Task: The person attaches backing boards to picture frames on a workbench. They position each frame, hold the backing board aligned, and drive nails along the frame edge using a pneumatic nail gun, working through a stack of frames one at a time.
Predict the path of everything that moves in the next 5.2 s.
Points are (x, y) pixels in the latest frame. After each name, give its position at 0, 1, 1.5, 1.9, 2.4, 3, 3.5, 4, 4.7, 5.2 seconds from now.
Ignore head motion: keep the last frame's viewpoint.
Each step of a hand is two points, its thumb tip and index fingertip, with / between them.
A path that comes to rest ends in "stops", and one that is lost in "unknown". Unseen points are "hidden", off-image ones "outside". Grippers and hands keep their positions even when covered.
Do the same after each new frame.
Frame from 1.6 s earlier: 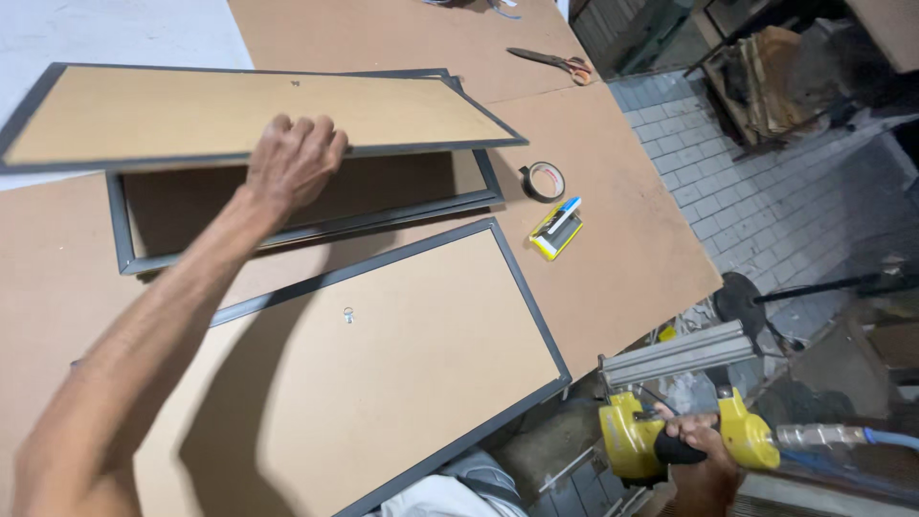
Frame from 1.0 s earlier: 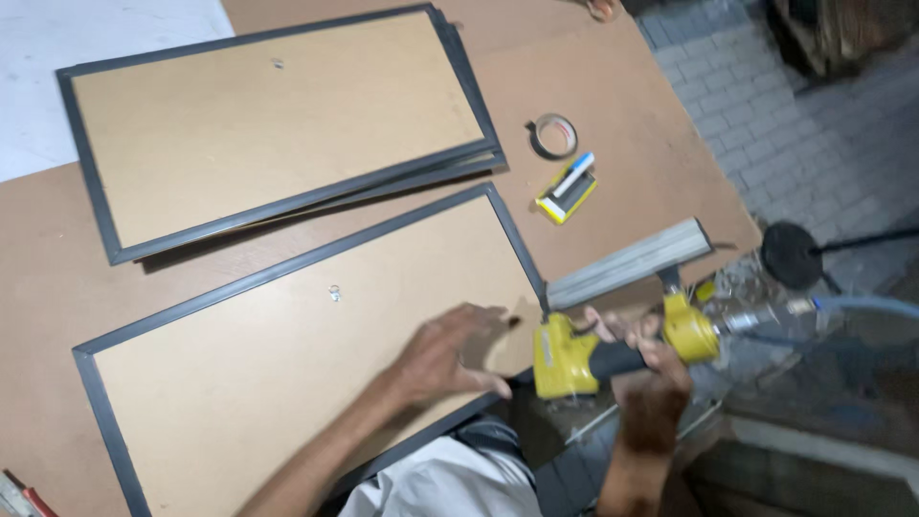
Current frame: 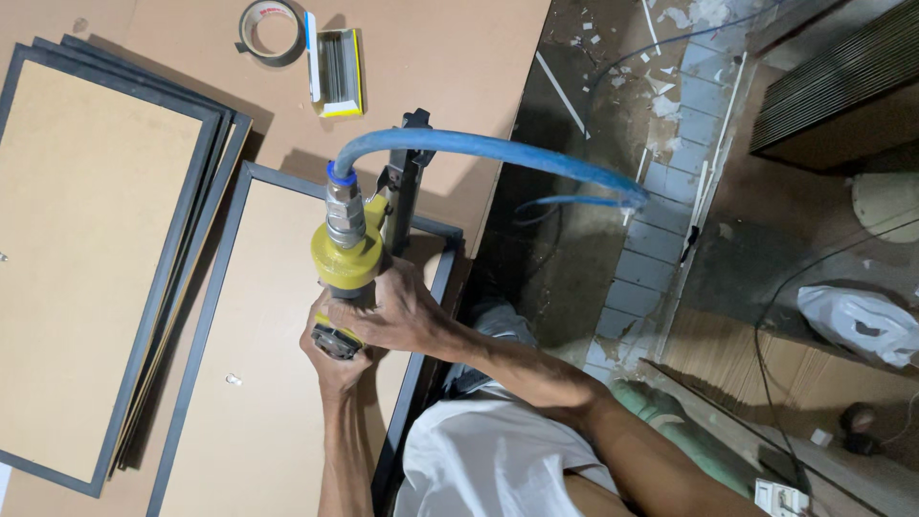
yellow pneumatic nail gun: (359, 247) (249, 211) (250, 210) (287, 224) (380, 177) (259, 213) (267, 225) (232, 338) (231, 337) (116, 462)
left hand: (371, 339)/(336, 284) (290, 304)/(258, 265) (285, 301)/(263, 267) (329, 313)/(280, 268) (227, 377)/(209, 383) (244, 365)/(228, 378) (234, 364)/(220, 380) (190, 407)/(190, 410) (193, 414)/(181, 413) outside
right hand: (329, 309)/(332, 271) (229, 275)/(236, 232) (223, 272)/(225, 230) (253, 284)/(246, 251) (381, 179)/(387, 171) (266, 224)/(278, 218) (274, 233)/(283, 222) (235, 348)/(240, 329) (245, 351)/(237, 330) (143, 469)/(141, 453)

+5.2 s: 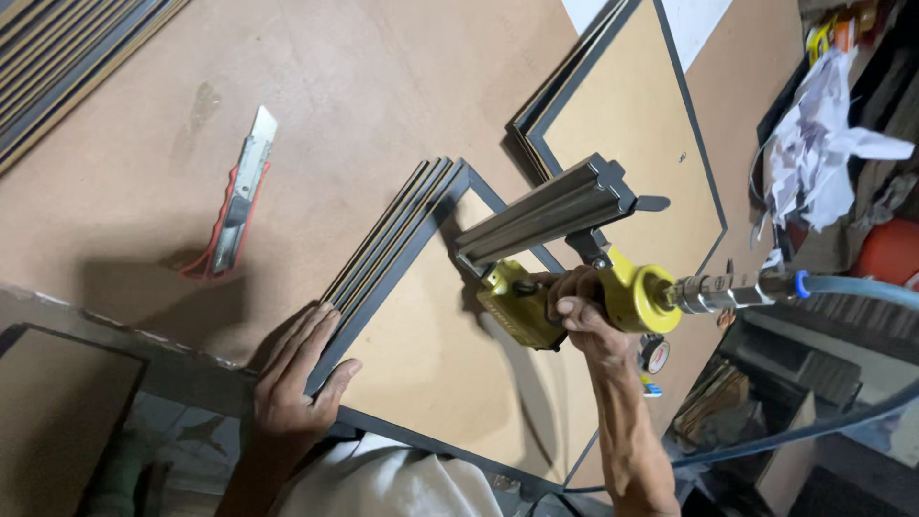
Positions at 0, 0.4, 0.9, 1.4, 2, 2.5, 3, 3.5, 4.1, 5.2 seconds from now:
yellow pneumatic nail gun: (574, 273) (586, 249) (540, 331) (562, 327) (646, 265) (537, 467) (522, 470) (563, 482) (588, 513) (631, 505)
black picture frame with tan backing: (474, 352) (474, 352) (474, 352) (474, 352) (474, 352) (474, 352) (474, 352) (474, 352) (474, 352) (619, 288)
left hand: (352, 359)/(330, 315) (355, 348)/(344, 316) (361, 335)/(351, 306) (366, 329)/(354, 298) (389, 410)/(395, 342) (402, 421)/(411, 347) (408, 424)/(416, 352) (406, 417)/(413, 349) (466, 437)/(481, 409) (687, 323)/(722, 303)
right hand: (568, 310)/(578, 312) (573, 288)/(591, 292) (523, 377)/(544, 378) (554, 377)/(565, 375) (640, 281)/(649, 284) (549, 503)/(559, 489) outside/(550, 494) (566, 513)/(584, 496) outside outside

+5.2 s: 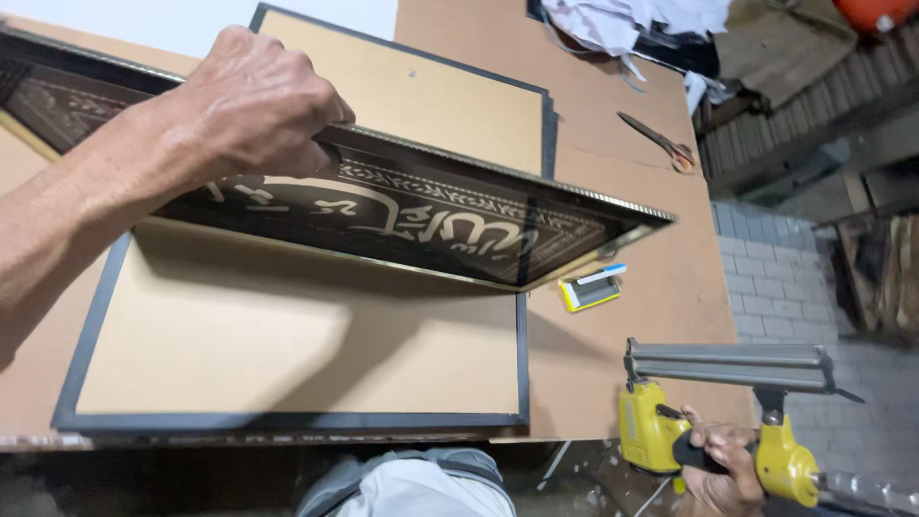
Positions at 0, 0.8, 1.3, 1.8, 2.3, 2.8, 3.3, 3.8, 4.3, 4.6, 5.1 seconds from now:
yellow pneumatic nail gun: (718, 416) outside (508, 367) (481, 356) (481, 311) (483, 286) (525, 362) (542, 304) (542, 279) (499, 288) (406, 257)
black picture frame with tan backing: (345, 187) (401, 131) stops
left hand: (326, 153)/(336, 116) (452, 297)/(459, 271) (423, 405)/(450, 350) (402, 390)/(424, 345) (407, 350)/(425, 309) (403, 319)/(424, 288) (367, 293)/(363, 257) (336, 248)/(319, 238) (342, 261)/(318, 249) (344, 254)/(319, 245) (330, 233)/(316, 232)
right hand: (726, 450)/(731, 450) outside (474, 359)/(489, 355) (457, 357)/(478, 355) (445, 308)/(464, 305) (453, 280)/(474, 274) (491, 373)/(520, 359) (545, 318)/(552, 322) (543, 295)/(551, 296) (500, 308)/(507, 311) (403, 281)/(406, 288)

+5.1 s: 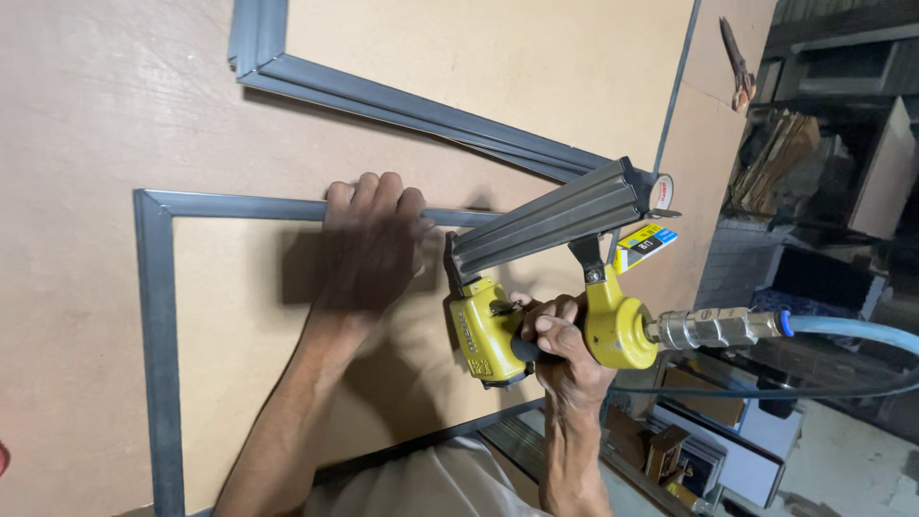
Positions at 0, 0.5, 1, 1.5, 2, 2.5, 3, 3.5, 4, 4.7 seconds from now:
yellow pneumatic nail gun: (549, 287) (532, 283) (458, 226) (362, 176) (367, 258) (364, 336) (381, 321) (514, 339) (520, 98) (506, 409)
left hand: (430, 220)/(410, 216) (390, 213)/(390, 210) (222, 407)/(138, 384) (196, 430)/(154, 417) (187, 432)/(146, 423) (180, 428)/(146, 413) (191, 417)/(155, 402) (333, 430)/(276, 371) (341, 427)/(276, 364) (355, 432)/(292, 356)
right hand: (550, 322)/(558, 337) (535, 320)/(545, 321) (475, 280)/(494, 274) (403, 253)/(413, 236) (394, 327)/(424, 311) (390, 399)/(420, 385) (410, 387)/(439, 377) (511, 367)/(536, 356) (526, 132)/(543, 132) (551, 442)/(535, 422)

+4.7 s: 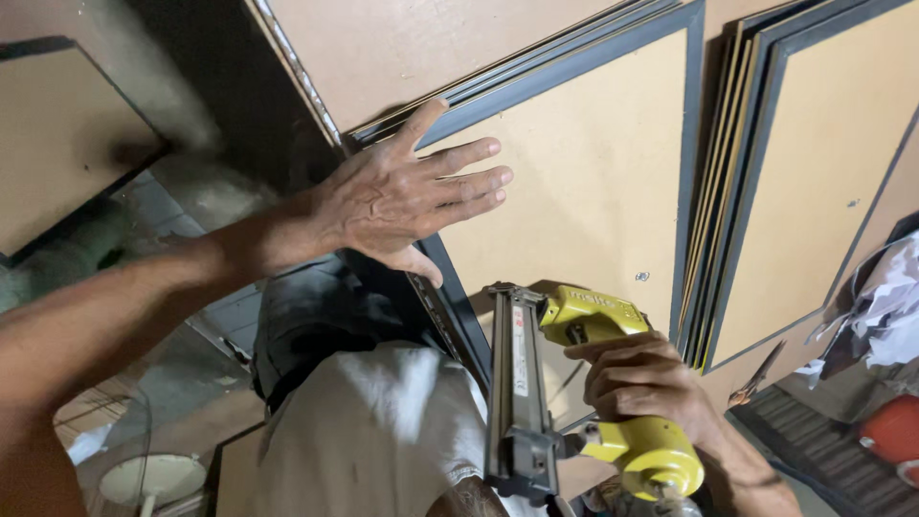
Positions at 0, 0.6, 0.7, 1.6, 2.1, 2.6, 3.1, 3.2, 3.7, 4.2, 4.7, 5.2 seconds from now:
yellow pneumatic nail gun: (589, 391) (569, 378) (571, 380) (579, 469) (601, 463) (621, 494) (538, 439) (538, 442) (527, 442) (506, 453) outside (572, 405)
black picture frame with tan backing: (574, 215) (574, 215) (574, 215) (574, 215) (574, 215) (581, 248) (525, 196) (521, 200) (694, 142) (750, 158) (775, 180) (775, 180)
left hand: (425, 289)/(498, 195) (434, 296)/(501, 200) (434, 294)/(501, 199) (460, 358)/(527, 286) (472, 324)/(487, 300) (512, 291)/(512, 279) (610, 211)/(668, 165) (613, 214)/(663, 166) (846, 188)/(855, 140) (884, 190)/(917, 179) (489, 476)/(564, 454) (511, 362)/(550, 350)
right hand: (603, 445)/(607, 419) (595, 428)/(603, 397) (600, 431)/(602, 400) outside/(602, 482) (603, 508)/(613, 488) (606, 512)/outside (532, 449)/(535, 453) (532, 454)/(533, 458) (517, 444)/(521, 450) (492, 459)/(503, 467) outside (588, 415)/(594, 415)

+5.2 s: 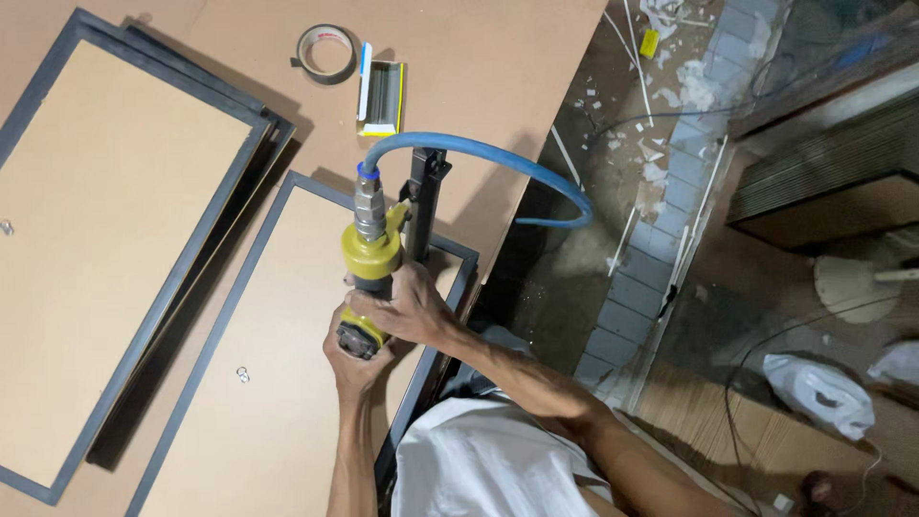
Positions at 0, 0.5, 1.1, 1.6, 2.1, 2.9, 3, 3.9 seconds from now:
yellow pneumatic nail gun: (382, 251) (383, 273) (295, 222) (294, 224) (401, 198) (319, 185) (312, 187) (262, 299)
left hand: (391, 338)/(364, 295) (383, 348)/(352, 304) (313, 309)/(279, 271) (309, 310)/(282, 277) (232, 357)/(205, 359) (246, 352)/(226, 366) (245, 352)/(226, 365) (232, 347)/(218, 358)
right hand: (352, 298)/(356, 271) (356, 317)/(359, 285) (272, 279)/(279, 264) (258, 275)/(267, 235) (404, 226)/(414, 208) (330, 192)/(337, 186) (322, 195)/(326, 187) (284, 313)/(284, 307)

